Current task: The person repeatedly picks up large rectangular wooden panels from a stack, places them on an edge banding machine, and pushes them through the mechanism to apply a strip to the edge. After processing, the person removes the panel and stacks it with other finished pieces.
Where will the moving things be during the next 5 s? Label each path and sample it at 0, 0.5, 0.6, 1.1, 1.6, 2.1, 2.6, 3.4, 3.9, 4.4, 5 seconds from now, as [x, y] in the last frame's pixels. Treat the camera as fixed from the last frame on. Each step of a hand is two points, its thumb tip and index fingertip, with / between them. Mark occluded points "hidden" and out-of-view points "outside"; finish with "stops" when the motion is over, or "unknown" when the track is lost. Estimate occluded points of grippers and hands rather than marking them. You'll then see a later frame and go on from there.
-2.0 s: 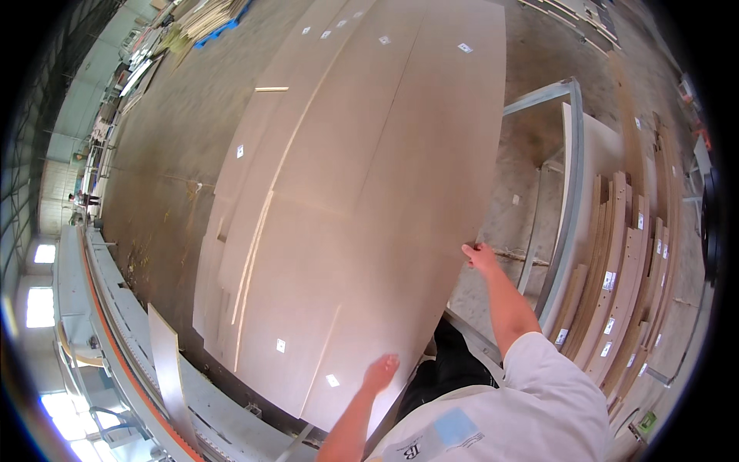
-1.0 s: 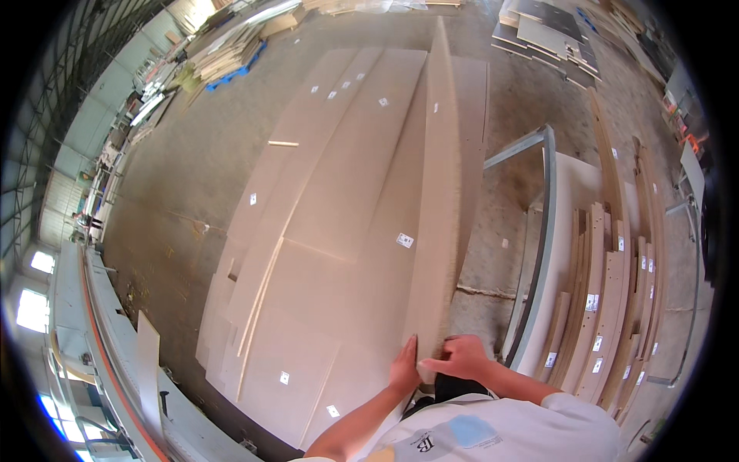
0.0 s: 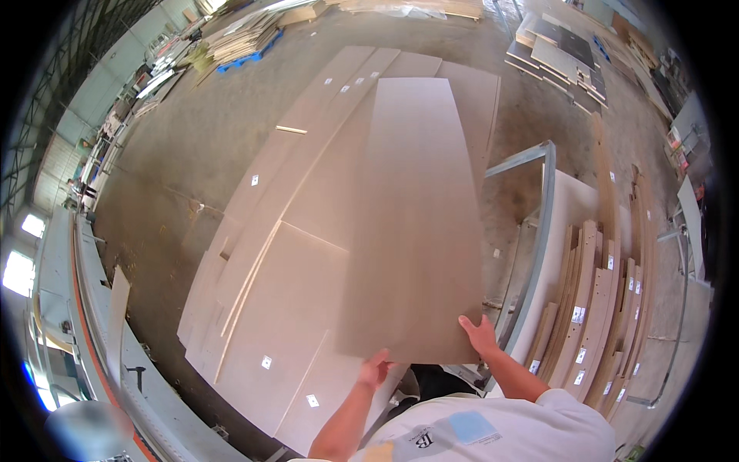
large rectangular wooden panel: [413, 214] [364, 274] [355, 301] [325, 411] [301, 452] outside outside stops
left hand: [386, 351]/[390, 343] [364, 386]/[369, 382] [350, 405]/[354, 401] outside outside outside outside unknown
right hand: [463, 319]/[471, 316] [407, 372]/[412, 370] [398, 389]/[403, 390] [398, 381]/[401, 376] [365, 430]/[357, 424] outside outside outside stops

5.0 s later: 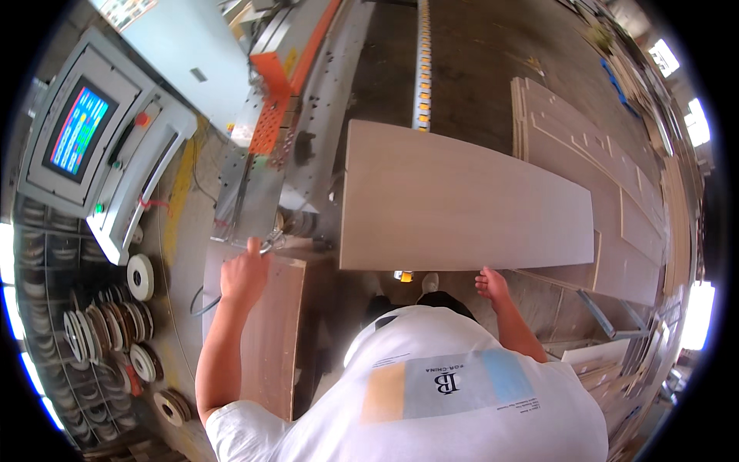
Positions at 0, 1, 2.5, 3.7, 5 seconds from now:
large rectangular wooden panel: [473, 206] [481, 210] [452, 207] [463, 211] [473, 213]
air blow gun with long nozzle: [266, 245] [506, 266] [404, 344] [156, 212] [167, 209]
left hand: [268, 257]/[254, 249] [493, 278]/[488, 270] [401, 351]/[383, 355] [162, 211]/[165, 213] [420, 236]/[413, 214]
right hand: [486, 268]/[480, 273] [535, 275]/[527, 276] [539, 255]/[530, 258] [524, 288]/[520, 293] [562, 262]/[553, 258]

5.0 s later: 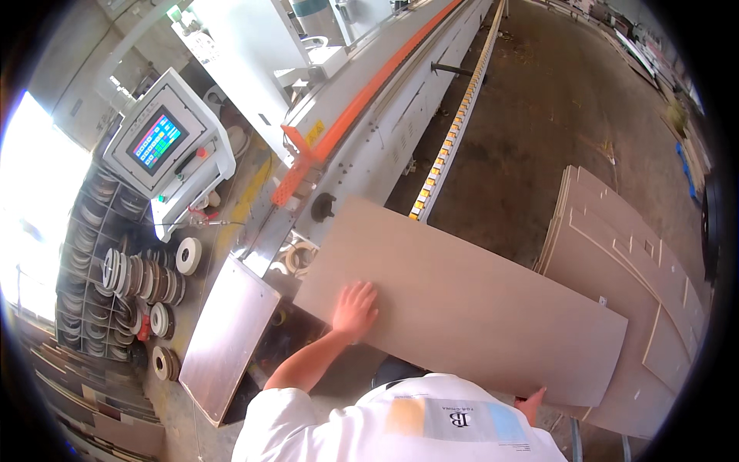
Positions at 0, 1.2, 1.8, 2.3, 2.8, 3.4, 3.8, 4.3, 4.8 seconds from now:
large rectangular wooden panel: [468, 306] [395, 275] [402, 245] [454, 224] [597, 96] stops
left hand: [375, 311]/[374, 291] [302, 260]/[300, 245] [315, 236]/[314, 223] [344, 226]/[345, 215] [351, 282]/[358, 285] [411, 307]/[402, 288] [399, 304]/[389, 286] [495, 353]/[493, 346] [512, 369]/[508, 363]
right hand: [544, 383]/[538, 376] [476, 364]/[466, 363] [499, 334]/[489, 336] [474, 338]/[485, 338] [441, 410]/[436, 410] [459, 437]/[453, 434] [471, 440]/[465, 440] [508, 436]/[502, 436] [565, 414]/[558, 418]

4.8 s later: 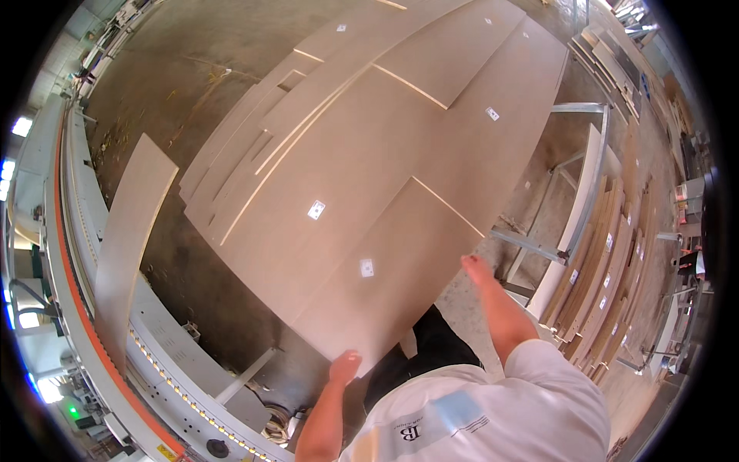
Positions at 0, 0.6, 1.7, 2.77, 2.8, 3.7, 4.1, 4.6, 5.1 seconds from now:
pair of long narrow wooden strips: [352, 64] [352, 64] [373, 50] [417, 100] [421, 103] [460, 165] [496, 194] [515, 302] [524, 345]
left hand: [360, 358]/[356, 353] [383, 300]/[378, 296] [290, 146]/[275, 111] [388, 211]/[368, 173] [393, 215]/[372, 177] [421, 297]/[403, 284] [466, 365]/[460, 342] [508, 297]/[514, 301] [533, 348]/[533, 349]
right hand: [464, 257]/[467, 263] [437, 215]/[440, 224] [390, 233]/[399, 247] [394, 217]/[388, 238] [396, 215]/[387, 237] [447, 295]/[432, 296] [464, 337]/[465, 327] [477, 460]/[476, 453] outside/[486, 461]

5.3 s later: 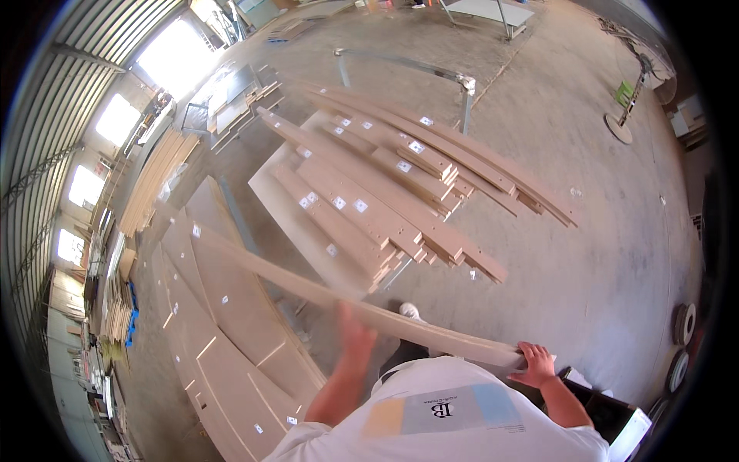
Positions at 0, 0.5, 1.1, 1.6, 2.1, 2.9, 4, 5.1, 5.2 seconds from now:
pair of long narrow wooden strips: [346, 306] [371, 204] [370, 189] stops
long narrow wooden strip: [227, 348] [227, 348] [227, 348] [227, 348] [227, 348] [239, 340] [337, 323] [462, 163] [463, 161]
left hand: [343, 307]/[361, 301] [381, 207]/[396, 207] [384, 198]/[385, 203] [369, 311]/[368, 313] [389, 343]/[389, 342] [301, 398]/[304, 403] [328, 331]/[337, 321] [487, 173]/[486, 174] [486, 171]/[484, 172]
right hand: [513, 373]/[521, 347] [507, 327]/[515, 308] [486, 276]/[491, 258] [464, 254]/[470, 241] [473, 247]/[474, 236] [440, 349]/[439, 340] [494, 379]/[507, 358] [589, 272]/[598, 251] [590, 255]/[596, 237]

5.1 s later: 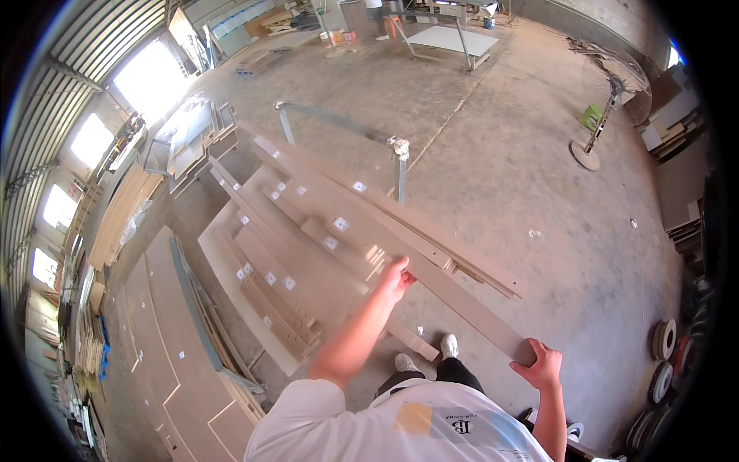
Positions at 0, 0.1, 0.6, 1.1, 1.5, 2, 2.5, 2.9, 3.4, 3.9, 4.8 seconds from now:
long narrow wooden strip: [387, 240] [394, 229] [391, 212] [377, 191] [368, 184] [348, 198] [331, 158] [331, 158] [331, 158] [331, 158] hidden
left hand: [407, 258]/[407, 258] [409, 252]/[409, 251] [412, 261]/[400, 258] [424, 278]/[410, 268] [409, 391]/[397, 384] [416, 401]/[409, 398] outside outside outside outside [202, 408]/[207, 405]
right hand: [515, 366]/[530, 342] [519, 346]/[531, 324] [477, 305]/[489, 289] [452, 286]/[461, 257] [450, 274]/[455, 247] [449, 273]/[450, 244] [421, 403]/[418, 391] [370, 416]/[377, 408] [296, 427]/[307, 420] [267, 418]/[276, 411] [206, 373]/[214, 375]

